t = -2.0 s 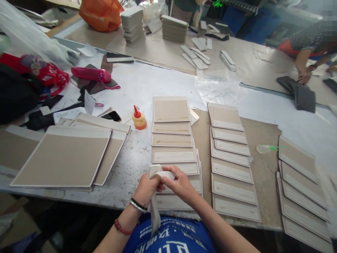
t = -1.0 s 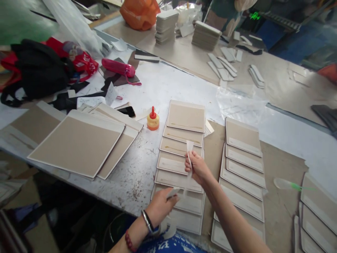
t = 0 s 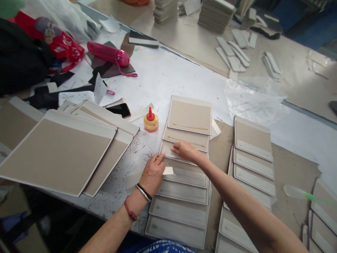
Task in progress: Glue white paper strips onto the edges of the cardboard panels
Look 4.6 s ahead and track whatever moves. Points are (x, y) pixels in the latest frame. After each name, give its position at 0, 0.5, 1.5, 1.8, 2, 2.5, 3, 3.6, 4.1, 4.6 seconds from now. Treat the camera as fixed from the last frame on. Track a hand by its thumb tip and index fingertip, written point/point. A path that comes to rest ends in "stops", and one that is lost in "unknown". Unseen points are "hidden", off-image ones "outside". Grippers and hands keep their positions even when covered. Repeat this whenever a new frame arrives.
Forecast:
bunch of white paper strips: (164, 171) (165, 170) (165, 170) (165, 170) (165, 170) (165, 169) (167, 195) (168, 218) (170, 204) (172, 187)
white paper strip: (180, 154) (183, 155) (184, 156) (184, 156) (184, 156) (181, 156) (188, 156) stops
white paper strip: hidden hidden hidden hidden hidden hidden hidden hidden (175, 206) (190, 175)
left hand: (159, 167)/(164, 171) (159, 166)/(164, 170) (159, 168)/(164, 172) (159, 168)/(164, 172) (158, 168)/(164, 172) (157, 168)/(164, 171) (184, 199)/(179, 209) (187, 202)/(182, 200) (184, 190)/(177, 186) (184, 191)/(177, 185)
right hand: (172, 150)/(175, 154) (196, 159)/(203, 163) (199, 159)/(201, 160) (199, 159)/(201, 159) (198, 159)/(200, 159) (194, 158)/(195, 158) (178, 194)/(179, 194) (184, 200)/(186, 206) (184, 188)/(185, 195) (198, 163)/(196, 169)

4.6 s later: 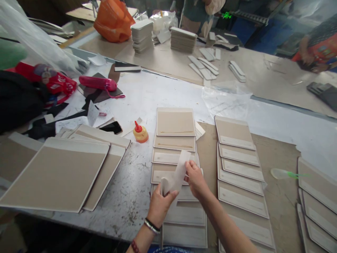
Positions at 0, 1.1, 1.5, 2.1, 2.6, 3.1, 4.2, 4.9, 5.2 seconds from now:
bunch of white paper strips: (165, 188) (165, 158) (165, 159) (164, 161) (164, 160) (165, 160) (166, 160) (163, 168) (162, 185)
white paper strip: (180, 174) (172, 143) (173, 143) (174, 143) stops
left hand: (176, 189)/(171, 185) (155, 159)/(161, 157) (155, 156)/(161, 158) (156, 157)/(161, 158) (155, 157)/(161, 157) (156, 156)/(161, 158) (157, 156)/(162, 158) (172, 166)/(170, 165) (174, 169)/(172, 172)
right hand: (184, 161)/(184, 167) (163, 140)/(165, 143) (183, 144)/(187, 147) (186, 144)/(189, 145) (186, 144)/(189, 145) (186, 144)/(189, 145) (189, 143)/(192, 140) (170, 165)/(171, 163) (172, 164)/(172, 167)

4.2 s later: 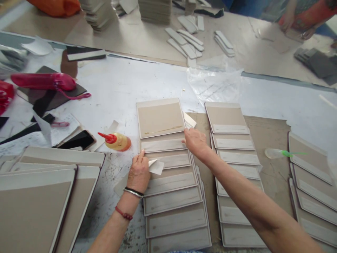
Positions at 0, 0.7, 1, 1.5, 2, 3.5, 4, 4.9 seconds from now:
bunch of white paper strips: (155, 167) (150, 183) (150, 207) (152, 185) (160, 173) (152, 146) stops
white paper strip: hidden hidden hidden (158, 172) (172, 151) (159, 129) (162, 129) (163, 129)
left hand: (143, 165)/(149, 165) (161, 178)/(158, 177) (163, 184)/(162, 185) (163, 177)/(161, 181) (165, 176)/(166, 172) (143, 148)/(150, 148) stops
right hand: (179, 141)/(183, 137) (157, 179)/(159, 174) (161, 176)/(162, 178) (164, 161)/(164, 167) (168, 131)/(172, 136) (154, 131)/(159, 130) (178, 126)/(183, 128) (177, 126)/(182, 128)

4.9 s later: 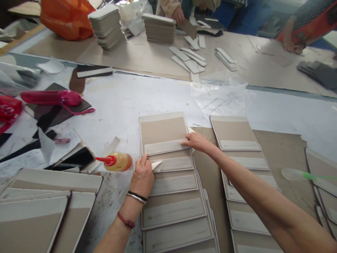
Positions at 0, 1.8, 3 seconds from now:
right hand: (182, 143)/(187, 144) (184, 142)/(191, 142) (159, 139)/(165, 126)

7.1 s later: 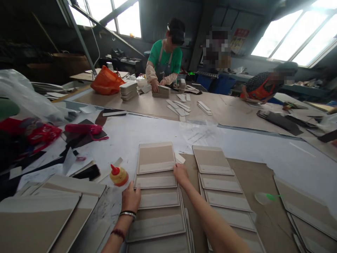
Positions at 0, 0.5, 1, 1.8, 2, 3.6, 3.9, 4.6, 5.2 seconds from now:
white paper strip: (158, 200) (158, 200) (158, 200) (158, 200) (158, 200) (167, 198) (156, 199) (184, 223) outside
white paper strip: (156, 182) (156, 182) (159, 181) (163, 186) (162, 190) hidden hidden hidden hidden
white paper strip: (156, 167) (154, 167) (154, 167) (153, 158) (174, 156) hidden hidden hidden hidden
beige panel with maroon back: (156, 157) (155, 157) (154, 158) (155, 150) (176, 147) (118, 224) (106, 237) outside outside
beige panel with maroon back: (156, 180) (156, 180) (158, 178) (160, 179) (159, 177) (76, 230) (50, 251) outside outside
beige panel with maroon back: (158, 197) (158, 197) (158, 197) (158, 197) (158, 197) (163, 182) (156, 183) (182, 200) outside
left hand: (137, 186)/(134, 181) (138, 184)/(134, 178) (141, 177)/(141, 177) (147, 183)/(144, 180) (146, 188)/(142, 185) (104, 242)/(101, 233) unknown
right hand: (175, 166)/(175, 167) (169, 162)/(174, 162) (170, 159)/(174, 161) (171, 152)/(172, 151) (194, 153)/(196, 150) (182, 181)/(181, 183) (171, 175)/(177, 174) (193, 181)/(199, 179) (159, 242)/(158, 231)

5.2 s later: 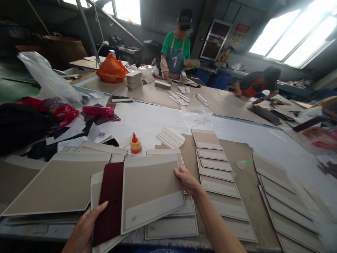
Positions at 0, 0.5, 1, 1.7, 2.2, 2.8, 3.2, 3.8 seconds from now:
white paper strip: (155, 209) (149, 215) (142, 220) (141, 203) hidden hidden hidden hidden
beige panel with maroon back: (112, 197) (108, 198) (103, 199) (132, 162) (130, 161) (127, 158) (126, 160) (125, 171)
beige panel with maroon back: (97, 191) (95, 196) (93, 202) (127, 162) (125, 161) (121, 160) (120, 161) (119, 171)
beige panel with maroon back: (152, 191) (142, 197) (132, 203) (142, 181) (127, 165) (123, 162) hidden hidden
beige panel with maroon back: (163, 153) (163, 153) (174, 159) (179, 175) (156, 174) (153, 174) (147, 176) (139, 170)
beige panel with maroon back: (184, 206) (184, 206) (184, 206) (184, 206) (184, 206) (177, 172) (181, 160) (152, 183)
right hand: (176, 168)/(172, 168) (173, 160)/(173, 158) (175, 150)/(178, 149) (160, 149)/(160, 147) (176, 157)/(178, 159) (183, 163)/(184, 160) (195, 152)/(193, 149) (169, 170)/(168, 168)

